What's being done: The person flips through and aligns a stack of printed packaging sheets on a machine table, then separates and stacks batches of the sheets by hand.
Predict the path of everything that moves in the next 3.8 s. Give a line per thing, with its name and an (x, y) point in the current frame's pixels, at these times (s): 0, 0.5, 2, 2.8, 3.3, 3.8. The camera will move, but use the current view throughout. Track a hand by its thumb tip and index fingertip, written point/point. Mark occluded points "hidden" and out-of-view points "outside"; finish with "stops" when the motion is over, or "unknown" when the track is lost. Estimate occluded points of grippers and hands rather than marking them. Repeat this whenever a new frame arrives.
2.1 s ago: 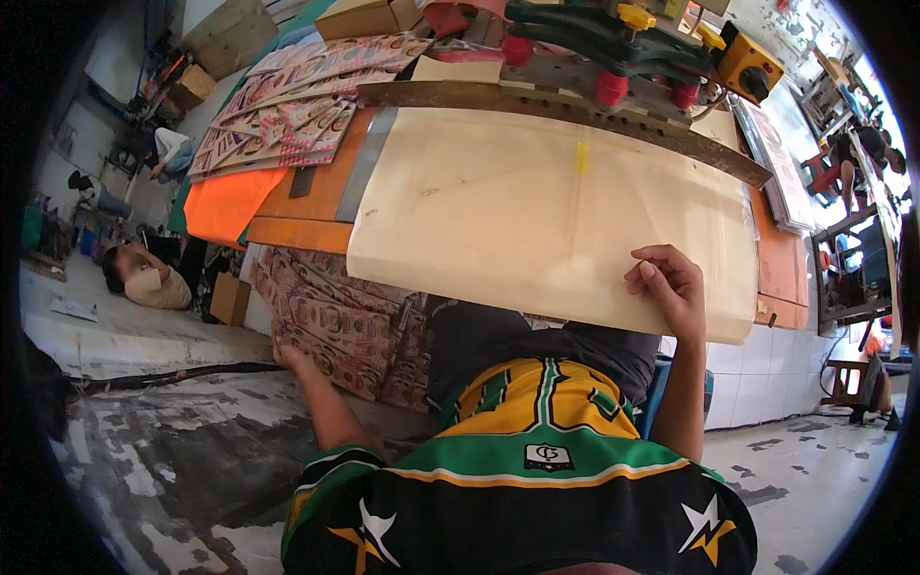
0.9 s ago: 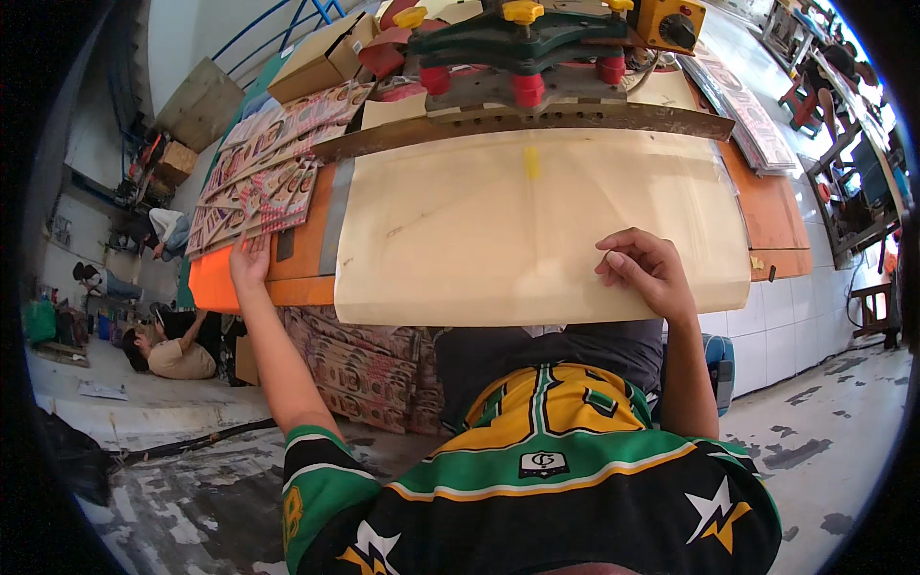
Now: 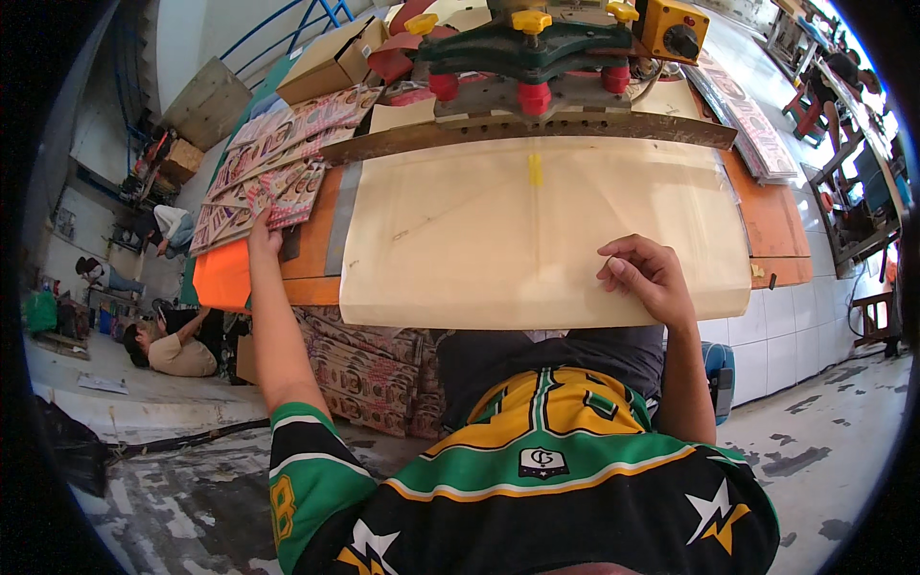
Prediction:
left hand: (267, 204)/(267, 199) (268, 207)/(263, 204) (274, 199)/(272, 194) (266, 197)/(263, 194) (262, 209)/(263, 205) (239, 222)/(252, 229)

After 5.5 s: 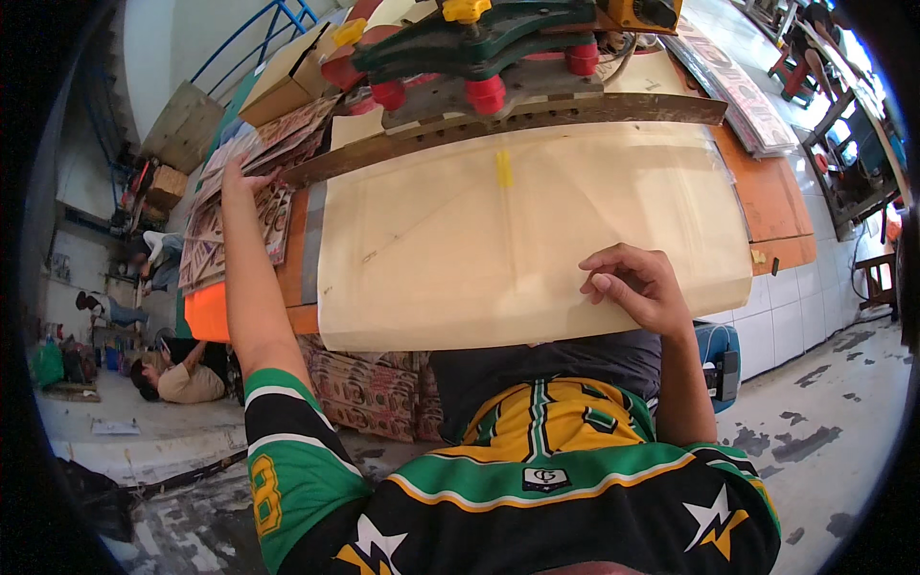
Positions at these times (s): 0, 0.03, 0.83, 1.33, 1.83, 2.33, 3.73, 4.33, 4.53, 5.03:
batch of printed packaging sheets: (252, 165) (251, 166) (249, 160) (249, 160) (253, 167) (242, 202) (332, 296) (323, 310) (324, 305) (416, 287)
left hand: (249, 151)/(253, 164) (248, 150)/(252, 162) (265, 164)/(261, 155) (265, 162)/(260, 157) (238, 178)/(241, 179) (231, 241)/(239, 239) (282, 343)/(294, 318) (260, 337)/(269, 310) (260, 337)/(274, 302) (332, 299)/(369, 256)
right hand: (601, 279)/(590, 268) (600, 279)/(590, 268) (599, 280)/(589, 271) (600, 280)/(589, 271) (599, 282)/(589, 273) (596, 281)/(585, 270) (414, 325)/(409, 290) (427, 372)/(411, 321) (470, 373)/(446, 327) (587, 360)/(570, 313)

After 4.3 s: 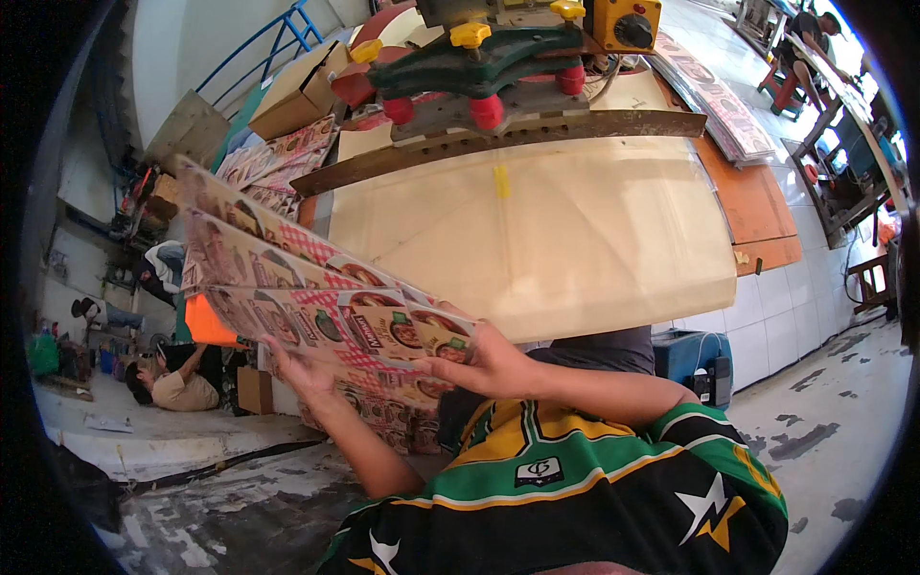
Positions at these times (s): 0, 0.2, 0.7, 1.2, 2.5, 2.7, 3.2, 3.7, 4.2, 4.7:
batch of printed packaging sheets: (328, 309) (330, 303) (418, 283) (496, 218) (513, 219) (529, 223) (519, 229) (511, 229) (513, 227) (510, 180)
left hand: (264, 336)/(272, 312) (264, 335)/(279, 304) (339, 297)/(374, 258) (450, 262)/(503, 252) (414, 254)/(376, 191) (441, 261)/(412, 198) (296, 251)/(251, 241) (263, 249)/(272, 239) (313, 254)/(304, 237) (338, 229)/(319, 216)
right hand: (428, 364)/(414, 316) (469, 364)/(446, 320) (577, 347)/(561, 302) (697, 252)/(704, 204) (670, 230)/(671, 192) (672, 228)/(678, 187) (673, 240)/(681, 200) (677, 233)/(680, 203) (682, 233)/(682, 202) (688, 186)/(687, 169)

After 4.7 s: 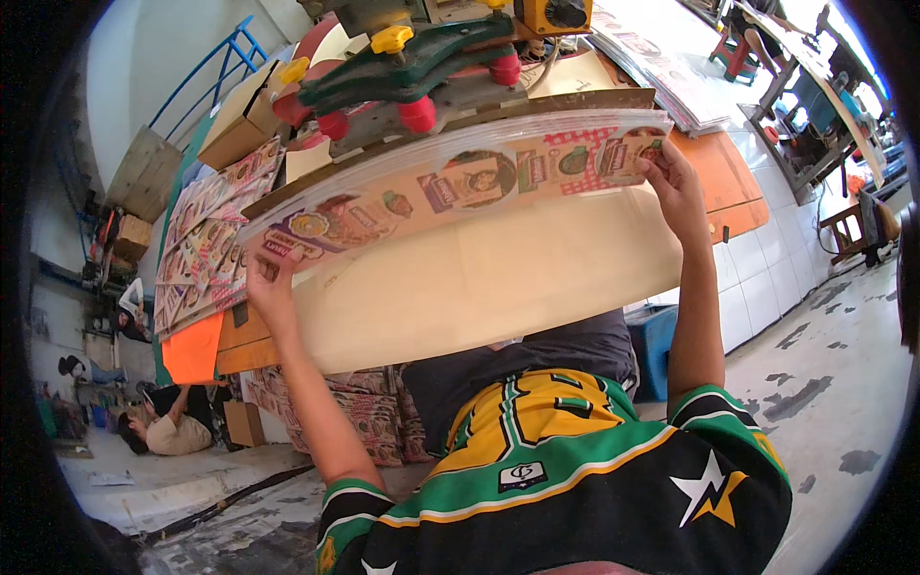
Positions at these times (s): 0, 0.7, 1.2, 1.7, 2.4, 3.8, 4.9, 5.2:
batch of printed packaging sheets: (457, 180) (430, 181) (419, 179) stops
batch of printed packaging sheets: hidden hidden (205, 262) (203, 262) (206, 276) (199, 272) (268, 355) (288, 347)
left hand: (294, 251)/(274, 240) (275, 242)/(269, 235) (188, 264)/(190, 264) (183, 269)/(190, 276) (193, 304)/(197, 307) (204, 285)/(200, 278) (283, 397)/(267, 386) (300, 398)/(274, 388)

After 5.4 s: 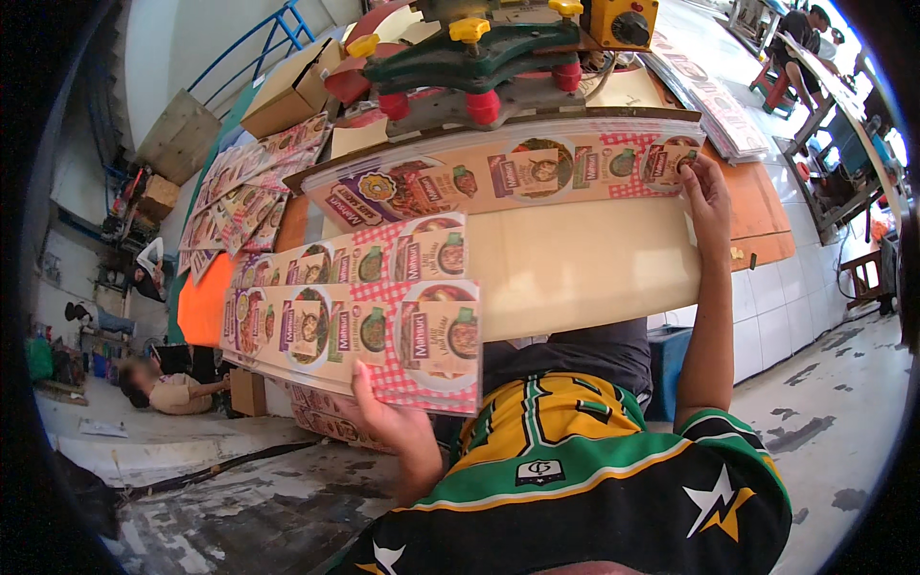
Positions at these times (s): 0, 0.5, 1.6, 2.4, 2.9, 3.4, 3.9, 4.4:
batch of printed packaging sheets: (352, 312) (381, 317) (459, 286) (525, 234) (535, 210) (519, 207) (536, 213) (544, 210)
left hand: (362, 371)/(333, 356) (392, 383)/(346, 365) (423, 421)/(417, 354) (440, 286)/(504, 288) (457, 234)/(524, 232) (336, 303)/(330, 289) (309, 267)/(290, 244) (307, 278)/(288, 259)
right hand: (687, 169)/(687, 157) (703, 188)/(700, 174) (623, 289)/(599, 252) (741, 252)/(732, 195) (735, 234)/(737, 191) (710, 205)/(715, 172) (720, 218)/(714, 184) (709, 217)/(703, 183)

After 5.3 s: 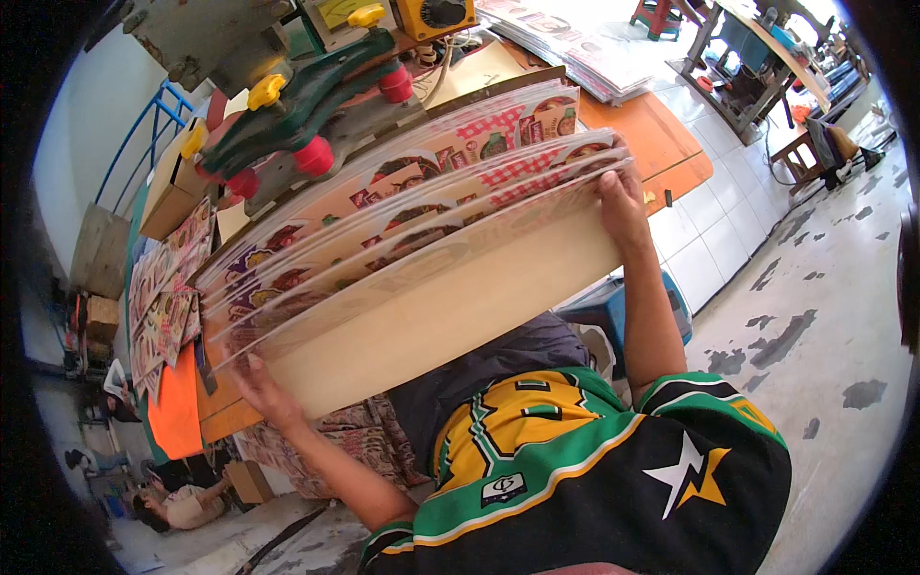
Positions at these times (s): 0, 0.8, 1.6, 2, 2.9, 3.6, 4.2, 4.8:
batch of printed packaging sheets: (424, 237) (406, 245) (386, 211) (388, 213) (378, 217) (374, 225) stops
batch of printed packaging sheets: hidden (161, 287) (161, 287) (161, 287) (161, 287) (161, 287) (159, 280) (153, 265)
left hand: (249, 359)/(224, 342) (274, 339)/(245, 334) (264, 316)/(236, 305) (256, 324)/(233, 307) (264, 316)/(238, 303) (158, 303)/(176, 300) (155, 280)/(172, 291) (157, 258)/(166, 267)
right hand: (609, 169)/(597, 132) (576, 163)/(578, 134) (568, 136)/(586, 106) (558, 143)/(553, 119) (562, 135)/(554, 122) (564, 137)/(556, 122) stops

